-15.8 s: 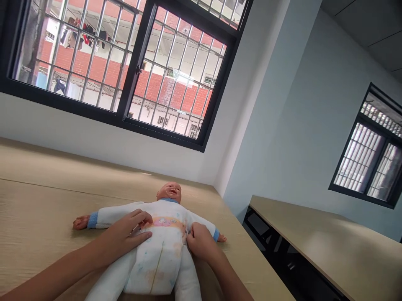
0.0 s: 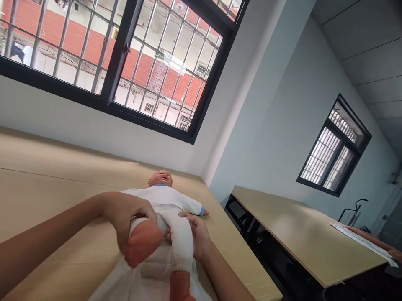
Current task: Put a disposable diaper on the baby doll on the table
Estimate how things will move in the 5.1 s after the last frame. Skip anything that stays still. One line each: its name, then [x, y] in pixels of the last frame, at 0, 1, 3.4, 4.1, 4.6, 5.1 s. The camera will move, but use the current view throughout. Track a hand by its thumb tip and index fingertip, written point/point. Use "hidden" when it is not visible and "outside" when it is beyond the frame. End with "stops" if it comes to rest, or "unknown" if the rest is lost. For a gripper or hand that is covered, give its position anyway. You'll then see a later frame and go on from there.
baby doll in white onesie: [162, 216] [157, 207] stops
white printed disposable diaper: [151, 272] [154, 265] [144, 218] stops
left hand: [122, 252]/[146, 242] [124, 244]/[141, 246] unknown
right hand: [183, 212]/[174, 216] [198, 259]/[179, 232] [169, 211]/[170, 215] [174, 233]/[178, 234] [181, 222]/[181, 217] [172, 231]/[171, 220]

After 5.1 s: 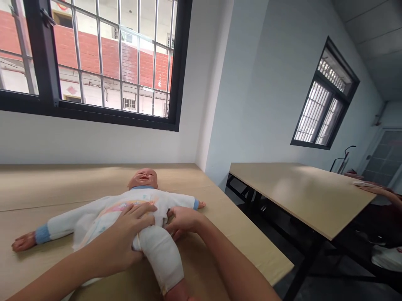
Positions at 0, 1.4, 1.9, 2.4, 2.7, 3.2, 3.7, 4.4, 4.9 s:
right hand: [164, 235]/[162, 223] [170, 210]/[170, 210] [173, 219]/[179, 216] [175, 220]/[179, 216] [176, 217]/[180, 213] [175, 214]/[181, 211] [161, 208]/[164, 212] [153, 220]/[144, 216] [152, 213]/[149, 206]

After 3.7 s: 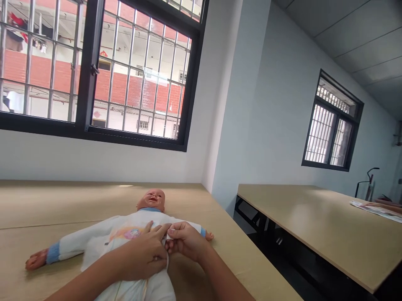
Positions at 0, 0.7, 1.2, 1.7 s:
left hand: [160, 261]/[157, 270] [162, 261]/[168, 270] [112, 225]/[114, 221] [109, 239]/[96, 251]
right hand: [167, 233]/[169, 238] [158, 247]/[149, 242] [158, 238]/[155, 230] [144, 251]/[145, 268]

